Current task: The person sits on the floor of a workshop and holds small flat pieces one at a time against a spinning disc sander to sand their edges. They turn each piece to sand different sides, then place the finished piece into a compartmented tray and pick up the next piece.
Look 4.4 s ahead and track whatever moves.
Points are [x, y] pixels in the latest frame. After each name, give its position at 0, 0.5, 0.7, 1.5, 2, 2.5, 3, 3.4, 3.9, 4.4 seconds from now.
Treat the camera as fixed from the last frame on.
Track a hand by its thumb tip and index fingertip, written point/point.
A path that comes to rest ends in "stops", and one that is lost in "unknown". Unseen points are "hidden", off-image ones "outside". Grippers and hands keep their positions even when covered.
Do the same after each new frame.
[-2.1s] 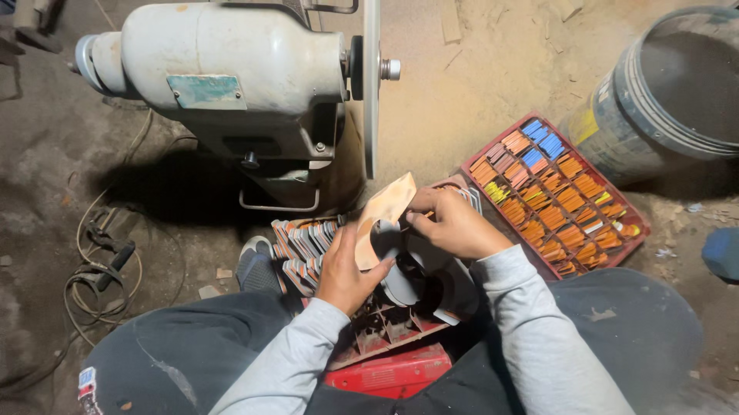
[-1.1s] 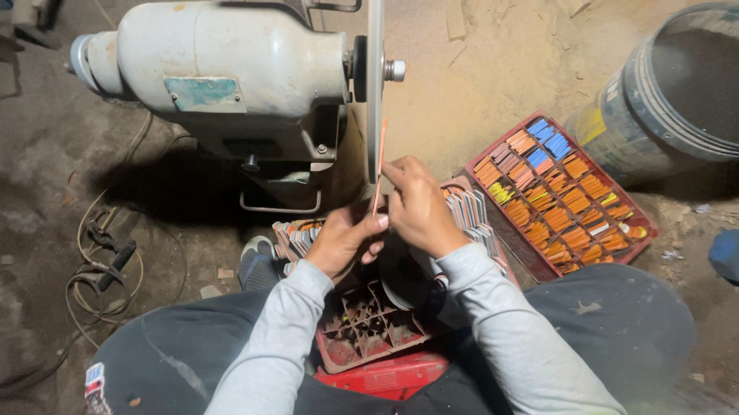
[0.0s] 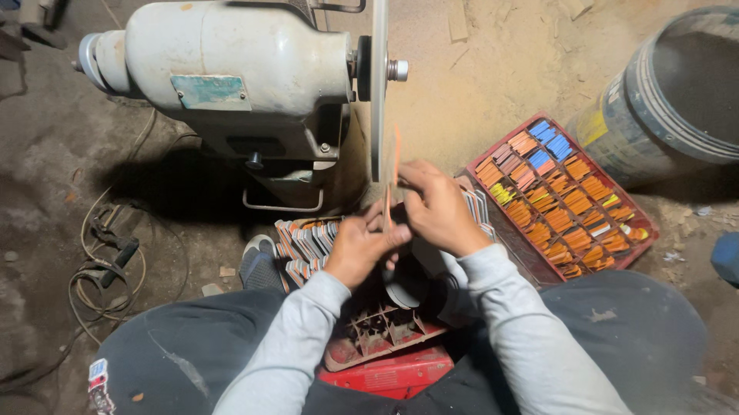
curved orange flat piece: [393, 179] [400, 240] [409, 242] [367, 196] [374, 294] [380, 157] [375, 257] [396, 251] [396, 169] [403, 279]
left hand: [406, 235]/[399, 204] [409, 293]/[378, 241] [420, 303]/[394, 247] [381, 259]/[383, 234] [373, 338]/[366, 301] [384, 227]/[386, 200] [372, 331]/[381, 297] [373, 301]/[371, 261] [404, 234]/[406, 223] [450, 371]/[429, 333]
right hand: [416, 190]/[391, 168] [426, 231]/[411, 229] [424, 239]/[406, 216] [390, 205]/[371, 180] [397, 296]/[362, 281] [401, 180]/[380, 137] [396, 285]/[377, 240] [430, 261]/[407, 237] [417, 194]/[395, 151] [427, 310]/[418, 284]

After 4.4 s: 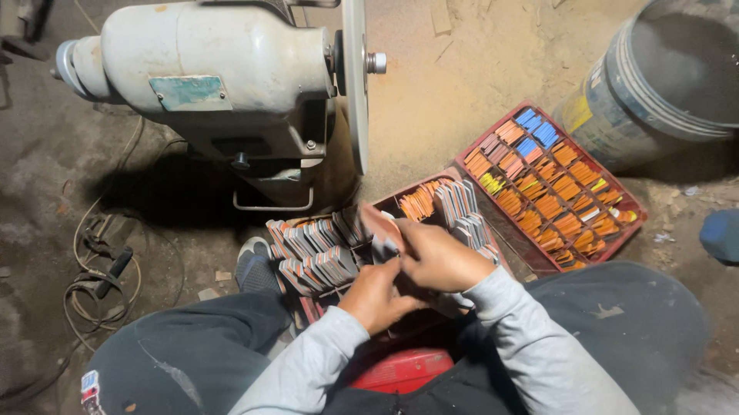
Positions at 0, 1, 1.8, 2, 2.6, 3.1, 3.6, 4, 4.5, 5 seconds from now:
curved orange flat piece: [381, 231] [361, 162] [360, 171] [360, 199] [363, 160] [358, 218] [361, 156] [368, 220] [381, 193] [355, 152]
left hand: [423, 303]/[405, 275] [371, 211]/[375, 195] [370, 209]/[377, 204] [370, 241]/[379, 224] [374, 210]/[376, 196] [374, 259]/[372, 242] [373, 208]/[374, 198] [351, 253]/[344, 219] [387, 259]/[360, 210] [366, 205]/[367, 186]
right hand: [402, 254]/[395, 235] [386, 170]/[364, 145] [383, 172]/[361, 143] [382, 195]/[364, 176] [385, 169]/[365, 149] [377, 217]/[360, 205] [387, 166]/[366, 144] [400, 206]/[379, 209] [386, 209]/[402, 203] [378, 163]/[359, 137]

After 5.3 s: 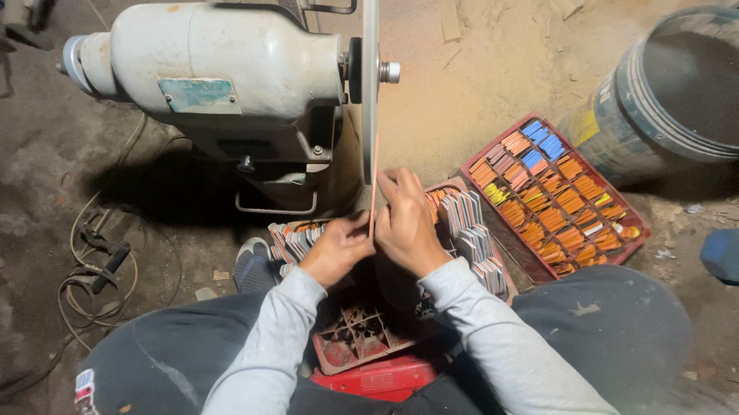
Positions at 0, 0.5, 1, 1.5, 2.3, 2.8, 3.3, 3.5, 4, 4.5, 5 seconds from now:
curved orange flat piece: [374, 190] [378, 244] [378, 197] [387, 221] [406, 245] [374, 187] [366, 215] [365, 240] [396, 247] [433, 219] [452, 278]
curved gray flat piece: [392, 290] [392, 290] [392, 290] [392, 290] [392, 290] [392, 290] [392, 290] [392, 290] [392, 290] [392, 290] [407, 299]
left hand: [379, 244]/[385, 216] [347, 280]/[358, 248] [385, 260]/[393, 225] [380, 276]/[369, 242] [393, 284]/[372, 220] [396, 237]/[390, 218] [379, 254]/[383, 238] [367, 283]/[347, 251] [359, 278]/[360, 239] [388, 271]/[374, 230] [393, 308]/[416, 288]
right hand: [389, 207]/[375, 168] [416, 254]/[382, 237] [395, 202]/[380, 173] [402, 211]/[396, 221] [428, 240]/[419, 232] [401, 198]/[383, 174] [394, 214]/[372, 189] [394, 241]/[385, 237] [429, 211]/[405, 209] [448, 224]/[451, 216] [473, 272]/[476, 272]

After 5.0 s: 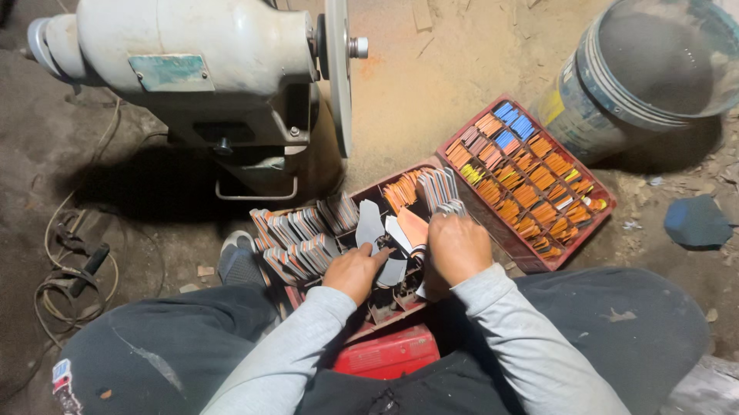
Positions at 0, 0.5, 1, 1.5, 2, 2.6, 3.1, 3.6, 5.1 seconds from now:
curved gray flat piece: [376, 244] [398, 232] [368, 139] [350, 93] [367, 160] [350, 107] [366, 152] [349, 86] [351, 155]
left hand: [368, 270]/[389, 250] [397, 255]/[389, 224] [373, 204]/[368, 187] [355, 173]/[357, 175] [361, 219]/[341, 192] [354, 180]/[357, 185] [365, 220]/[346, 192] [355, 163]/[354, 167] [363, 226]/[364, 209]
right hand: [440, 230]/[443, 230] [407, 225]/[409, 204] [378, 156]/[363, 140] [362, 141]/[349, 112] [389, 174]/[373, 161] [364, 150]/[349, 118] [388, 166]/[366, 145] [365, 131]/[348, 95] [370, 184]/[355, 157]

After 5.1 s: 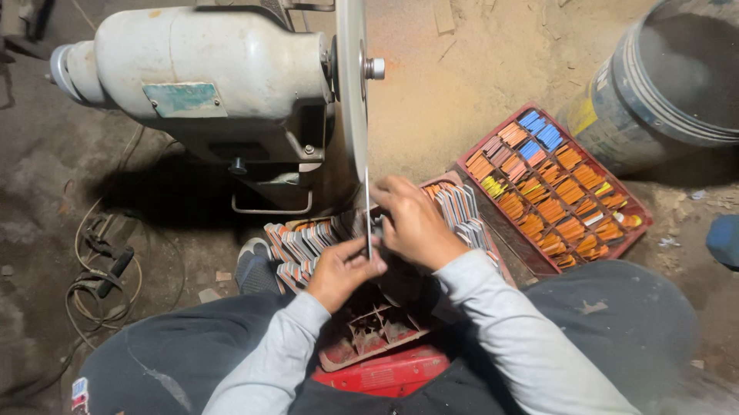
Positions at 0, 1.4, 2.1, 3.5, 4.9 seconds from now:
curved gray flat piece: [368, 213] [362, 153] [369, 217] [364, 170] [365, 183]
left hand: [381, 261]/[383, 240] [378, 200]/[373, 188] [385, 263]/[356, 225] [384, 219]/[377, 206] [380, 217]/[375, 205]
right hand: [390, 218]/[373, 189] [387, 165]/[365, 133] [400, 213]/[379, 212] [387, 170]/[367, 145] [386, 174]/[367, 152]

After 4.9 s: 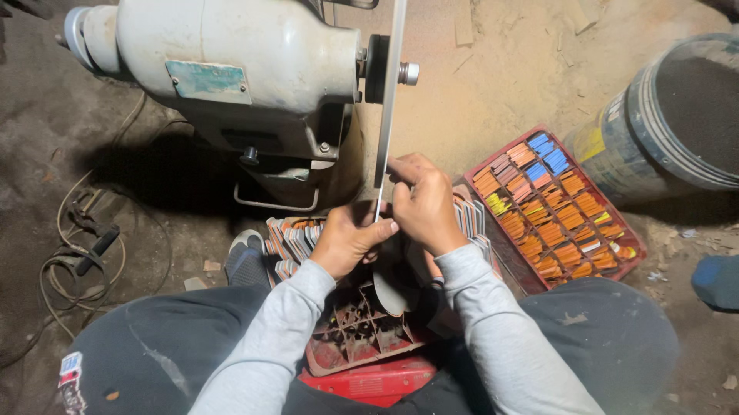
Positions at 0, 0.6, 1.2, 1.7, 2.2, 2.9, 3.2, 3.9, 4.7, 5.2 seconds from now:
curved gray flat piece: [381, 190] [391, 252] [395, 200] [384, 168] [391, 234] [382, 186] [384, 247] [381, 203] [394, 239] [382, 171]
left hand: [393, 227]/[387, 214] [359, 279]/[371, 235] [398, 250]/[389, 220] [387, 215]/[391, 205] [375, 275]/[363, 237] [383, 235]/[389, 223] [383, 295]/[376, 262] [386, 260]/[390, 229] [375, 273]/[363, 238] [381, 217]/[385, 210]
right hand: [405, 184]/[387, 160] [410, 254]/[398, 244] [397, 221]/[400, 204] [403, 183]/[388, 143] [426, 235]/[401, 225] [399, 197]/[388, 154] [413, 248]/[391, 232] [404, 207]/[389, 180] [465, 226]/[465, 193] [400, 195]/[387, 156]

